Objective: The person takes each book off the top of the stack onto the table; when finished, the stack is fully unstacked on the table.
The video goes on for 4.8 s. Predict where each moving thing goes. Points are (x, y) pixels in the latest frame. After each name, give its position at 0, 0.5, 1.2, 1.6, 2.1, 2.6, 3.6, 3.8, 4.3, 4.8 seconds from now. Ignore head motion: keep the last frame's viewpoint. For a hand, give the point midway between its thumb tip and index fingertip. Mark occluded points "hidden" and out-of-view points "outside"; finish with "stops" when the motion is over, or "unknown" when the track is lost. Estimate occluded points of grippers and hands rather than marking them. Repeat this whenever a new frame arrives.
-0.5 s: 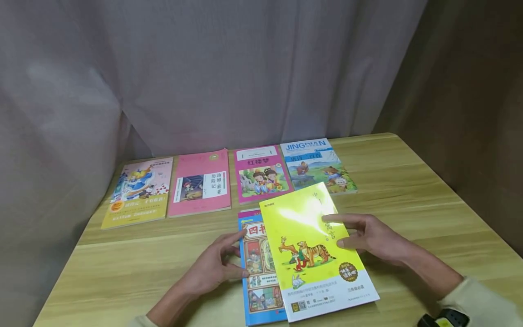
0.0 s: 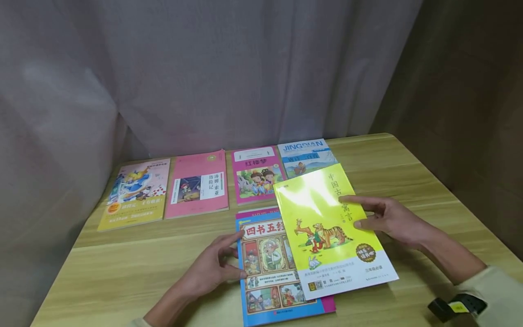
yellow book with tiger cover: (332, 229) (365, 203) (398, 182) (404, 181) (401, 184) (393, 177) (379, 164) stops
right hand: (354, 211) (385, 189) (416, 169) (420, 167) (416, 170) (415, 168) (403, 155) stops

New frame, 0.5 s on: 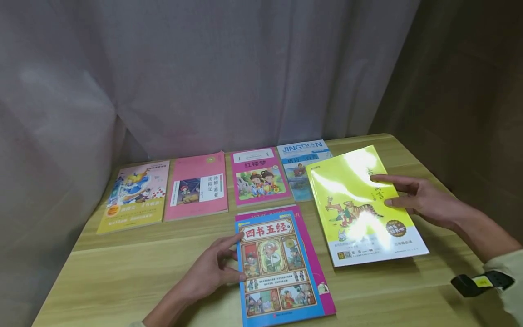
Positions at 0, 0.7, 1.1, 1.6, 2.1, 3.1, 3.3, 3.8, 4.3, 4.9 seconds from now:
yellow book with tiger cover: (364, 204) (398, 183) (404, 182) (401, 185) (393, 178) (378, 165) stops
right hand: (385, 190) (416, 169) (420, 167) (416, 170) (415, 169) (403, 155) stops

